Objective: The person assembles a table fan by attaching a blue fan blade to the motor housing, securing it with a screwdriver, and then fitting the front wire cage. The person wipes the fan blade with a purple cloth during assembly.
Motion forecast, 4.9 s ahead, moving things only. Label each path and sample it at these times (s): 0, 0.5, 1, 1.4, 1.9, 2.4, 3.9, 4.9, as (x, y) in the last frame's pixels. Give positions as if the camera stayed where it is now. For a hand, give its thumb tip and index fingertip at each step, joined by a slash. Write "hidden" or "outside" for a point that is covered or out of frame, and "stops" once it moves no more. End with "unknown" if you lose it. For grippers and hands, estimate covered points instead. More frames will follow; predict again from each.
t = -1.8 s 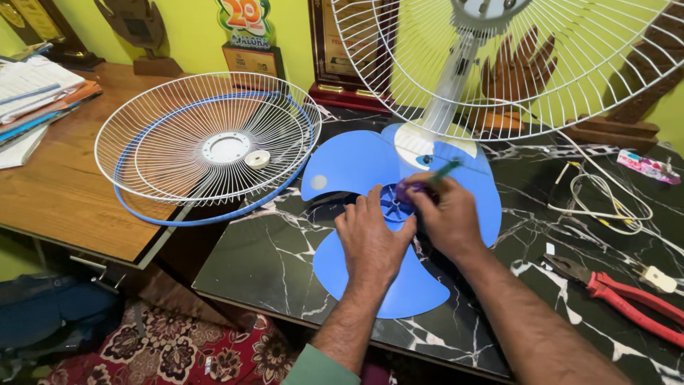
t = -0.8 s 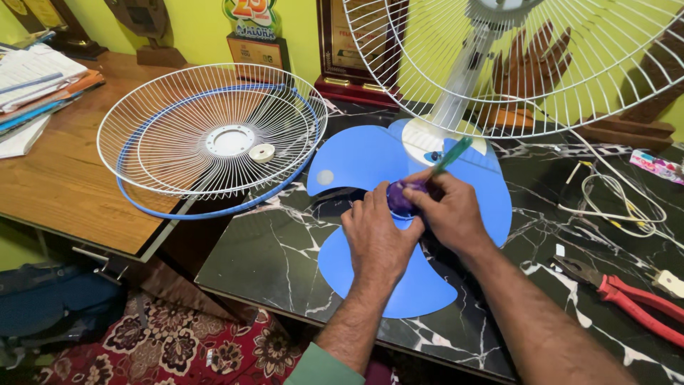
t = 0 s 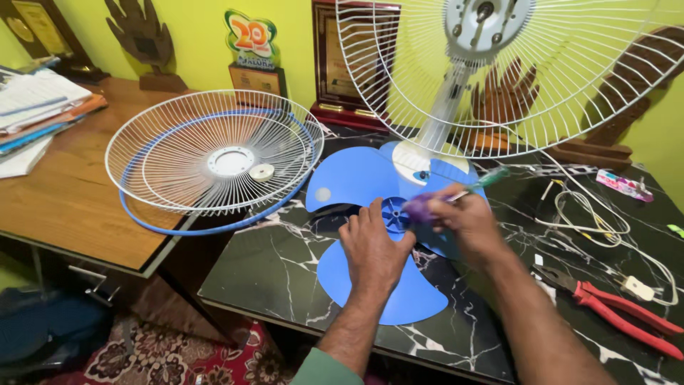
blue three-wing fan blade: (393, 216) (392, 221) (398, 218) (406, 227) (416, 235) (384, 170) outside outside
purple cloth: (418, 210) (445, 248) (513, 273) (540, 260) stops
green-handled screwdriver: (479, 185) (498, 219) (528, 236) hidden hidden hidden hidden (530, 216)
left hand: (410, 232)/(379, 200) (408, 237)/(376, 198) (421, 237)/(377, 198) (424, 249)/(390, 203) (406, 257)/(409, 205) (375, 205)/(387, 145) (324, 36)/outside outside
right hand: (430, 202)/(433, 200) (455, 233)/(447, 236) (509, 249)/(515, 262) (548, 207)/(558, 205) (655, 112)/(570, 129) (566, 158)/(552, 167) outside outside/(656, 15)

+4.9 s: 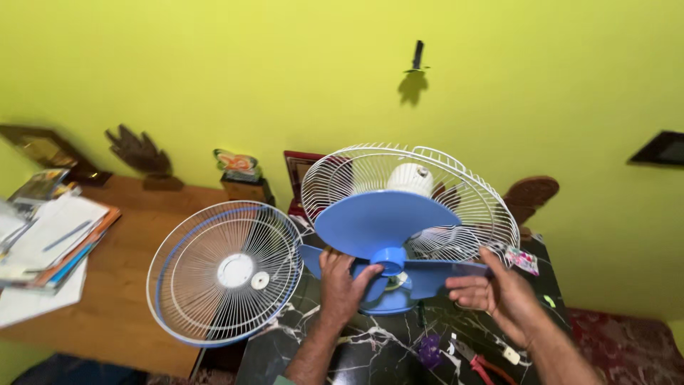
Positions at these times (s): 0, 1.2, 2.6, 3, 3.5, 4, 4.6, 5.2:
blue three-wing fan blade: (388, 257) (420, 233) (419, 224) (417, 233) (420, 225) (420, 225) (418, 223) (422, 216)
left hand: (381, 269)/(362, 245) (407, 246)/(409, 222) (409, 237)/(404, 197) (409, 246)/(409, 199) (409, 240)/(407, 196) (411, 241)/(406, 204) (408, 239)/(402, 206) (410, 235)/(396, 201)
right hand: (486, 246)/(471, 259) (448, 271)/(457, 261) (425, 259)/(436, 235) (428, 263)/(423, 242) (421, 254)/(424, 234) (422, 254)/(425, 233) (422, 247)/(426, 234) (427, 240)/(444, 231)

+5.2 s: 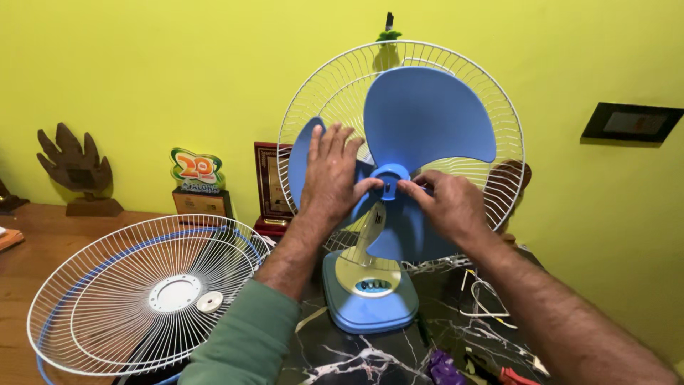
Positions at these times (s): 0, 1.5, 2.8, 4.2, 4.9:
blue three-wing fan blade: (390, 183) (375, 177) (375, 177) (405, 218) (397, 228)
table fan body with rear cage: (381, 212) (375, 210) (397, 255) (396, 245) (380, 253)
left hand: (380, 187)/(361, 141) (366, 285)/(341, 261) (380, 266)/(365, 241) (344, 93)/(343, 97) (362, 351)/(324, 320)
right hand: (399, 187)/(415, 185) (478, 224)/(452, 234) (529, 224)/(543, 206) (389, 245)/(430, 204) (462, 274)/(517, 237)

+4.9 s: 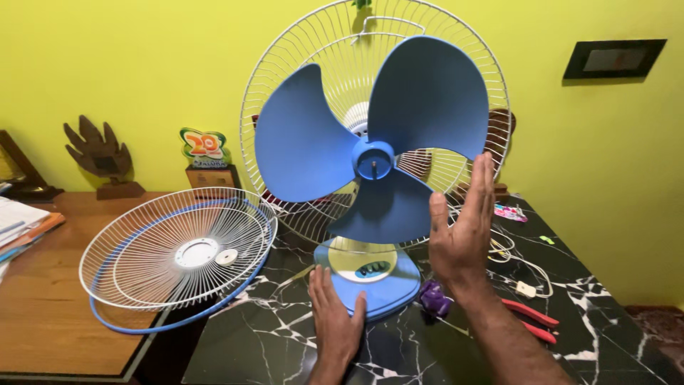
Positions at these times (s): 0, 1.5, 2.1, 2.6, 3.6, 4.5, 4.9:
blue three-wing fan blade: (373, 160) (377, 154) (377, 148) (379, 148) (380, 144) (381, 153) (377, 152)
left hand: (360, 289)/(325, 265) (392, 309)/(353, 256) (368, 201)/(337, 157) (360, 201)/(331, 164) (375, 163)/(356, 143) (370, 155)/(356, 142) (353, 165)/(339, 145)
right hand: (433, 193)/(481, 155) (383, 206)/(423, 152) (389, 192)/(412, 134) (426, 135)/(449, 78) (409, 143)/(432, 110) (405, 158)/(415, 140) (415, 158)/(424, 120)

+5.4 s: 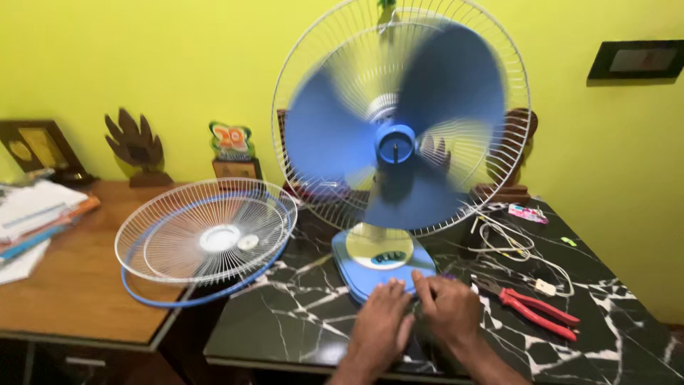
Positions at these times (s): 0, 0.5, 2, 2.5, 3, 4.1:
blue three-wing fan blade: (395, 144) (395, 144) (395, 144) (395, 144) (397, 157) (393, 6)
table fan body with rear cage: (387, 180) (387, 180) (387, 181) (390, 103) stops
left hand: (407, 318)/(406, 294) (383, 293)/(381, 284) (384, 294)/(377, 280) (380, 290)/(375, 278) (360, 139)/(316, 104) outside
right hand: (412, 277)/(419, 293) (432, 261)/(436, 260) (464, 202)/(480, 199) (468, 169)/(539, 145) (433, 159)/(443, 149) (545, 145)/(579, 125)

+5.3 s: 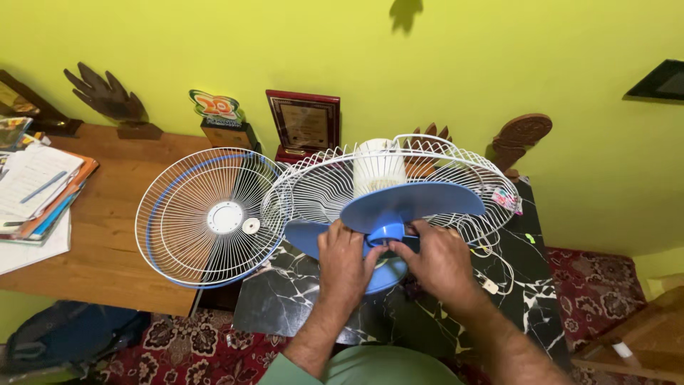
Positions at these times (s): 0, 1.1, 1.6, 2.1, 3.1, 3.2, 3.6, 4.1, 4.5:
blue three-wing fan blade: (386, 230) (378, 214) (375, 212) (372, 213) (379, 231) (382, 230) (384, 177) (363, 223) (354, 233)
table fan body with rear cage: (383, 201) (383, 201) (383, 201) (383, 201) (392, 189) (392, 190) (405, 187) (400, 238) (396, 244)
left hand: (385, 253)/(367, 226) (366, 229)/(361, 196) (368, 226)/(361, 204) (364, 222)/(358, 204) (298, 142)/(287, 132) (290, 130)/(290, 134) (267, 191)/(268, 198) (308, 292)/(304, 298) (309, 303)/(305, 310)
right hand: (392, 247)/(411, 230) (391, 241)/(395, 231) (391, 241)/(396, 234) (424, 292)/(413, 289) (371, 229)/(380, 223) (370, 229)/(379, 223) (415, 234)/(418, 229) (424, 260)/(423, 257) (422, 259)/(424, 254)

